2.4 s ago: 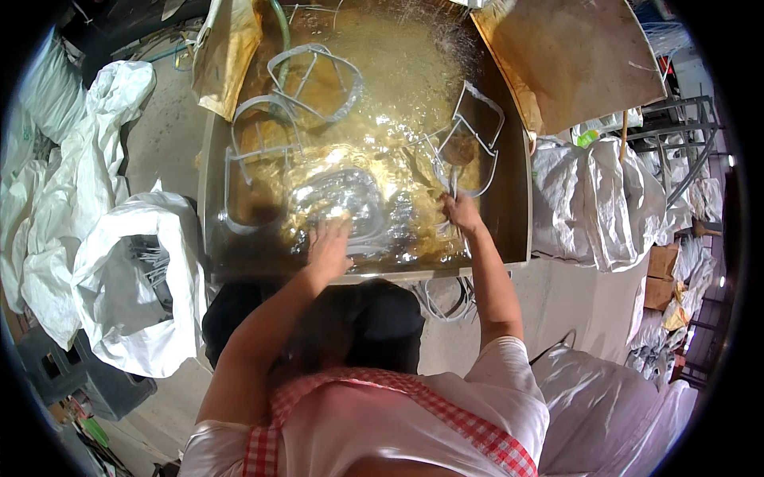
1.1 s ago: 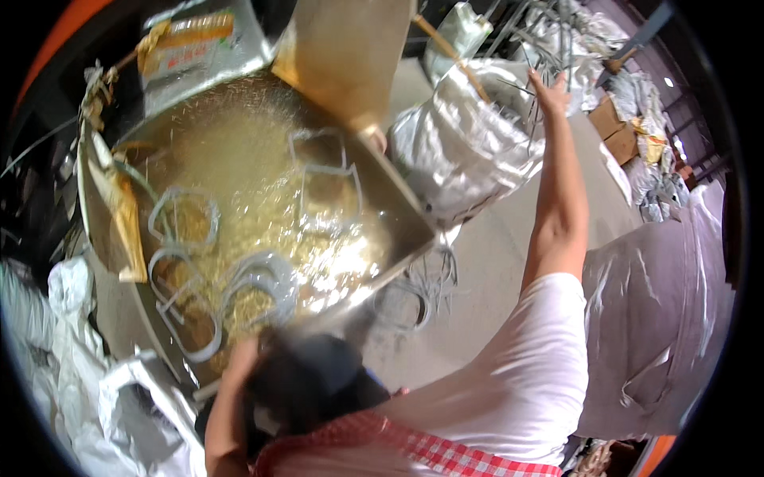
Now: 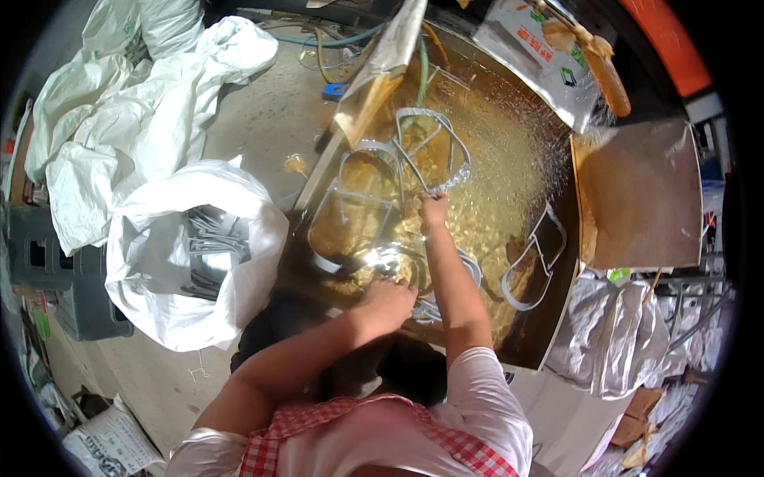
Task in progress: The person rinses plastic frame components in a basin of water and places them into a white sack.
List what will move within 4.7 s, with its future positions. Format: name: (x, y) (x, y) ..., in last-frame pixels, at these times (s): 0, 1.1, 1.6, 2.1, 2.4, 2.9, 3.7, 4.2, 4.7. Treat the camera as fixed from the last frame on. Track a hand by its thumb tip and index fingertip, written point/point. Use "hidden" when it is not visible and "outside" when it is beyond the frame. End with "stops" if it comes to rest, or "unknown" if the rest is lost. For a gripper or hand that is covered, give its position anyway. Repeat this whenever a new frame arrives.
bunch of grey plastic frames with runners: (356, 209) (354, 216) (359, 220) (353, 212) (388, 213) (390, 282) (397, 206) (398, 229) (425, 290)
grey plastic frame with crossbar: hidden (366, 188) (366, 188) (366, 188) (388, 182) (412, 175) (500, 189) hidden hidden
left hand: (409, 311)/(409, 293) (431, 289)/(430, 277) (402, 250)/(367, 219) (375, 222)/(369, 220) (381, 262)/(374, 259) (370, 341)/(370, 327) (412, 237)/(404, 235) (415, 249)/(433, 225) (426, 343)/(457, 319)
right hand: (420, 191)/(432, 190) (361, 268)/(357, 253) (353, 267)/(351, 251) (396, 243)/(398, 229) (448, 189)/(417, 198) (436, 173)/(414, 169) (445, 248)/(442, 243) (444, 278)/(437, 245) (431, 246)/(421, 216)

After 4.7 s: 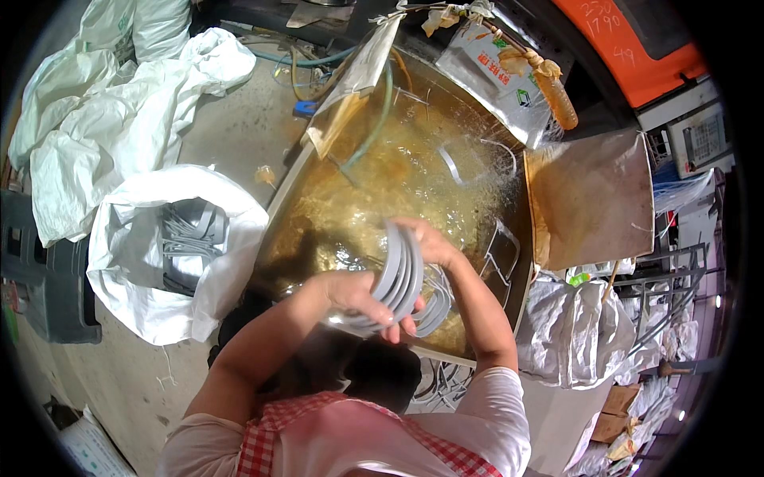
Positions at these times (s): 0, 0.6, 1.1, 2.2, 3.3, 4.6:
stack of grey plastic U-shaped frames: (427, 304) (427, 304) (427, 304) (427, 304) (427, 304) (409, 299)
bunch of grey plastic frames with runners: (388, 277) (394, 206) (387, 191) (367, 214) (359, 189) (359, 189)
grey plastic frame with crossbar: (477, 162) (477, 162) (477, 162) (477, 162) (478, 166) (484, 284)
thin grey plastic runner scrap: hidden (432, 328) (404, 293) (579, 303) hidden hidden
left hand: (392, 319)/(418, 302) (358, 221)/(353, 199) (353, 214)/(350, 186) (352, 225)/(354, 197) (387, 305)/(401, 279) (380, 317)/(383, 293)
right hand: (392, 243)/(383, 218) (463, 224)/(428, 201) (444, 273)/(413, 258) (572, 302)/(582, 299) (461, 195)/(468, 188) (413, 312)/(424, 302)

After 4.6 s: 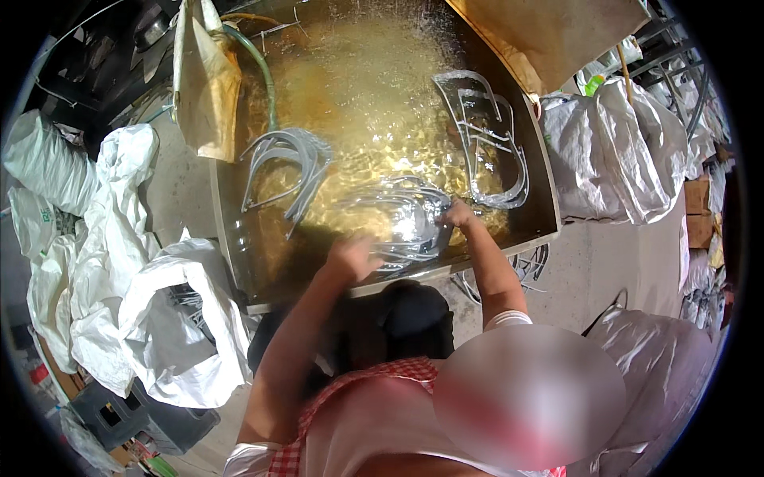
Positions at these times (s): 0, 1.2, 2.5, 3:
stack of grey plastic U-shaped frames: (400, 222) (360, 218) (321, 123) (311, 136)
left hand: (380, 261)/(371, 233) (381, 207)/(385, 193) (320, 199)/(247, 162) (284, 191)/(262, 169)
right hand: (430, 221)/(437, 202) (380, 239)/(383, 181) (364, 117)/(365, 105) (369, 172)/(374, 145)

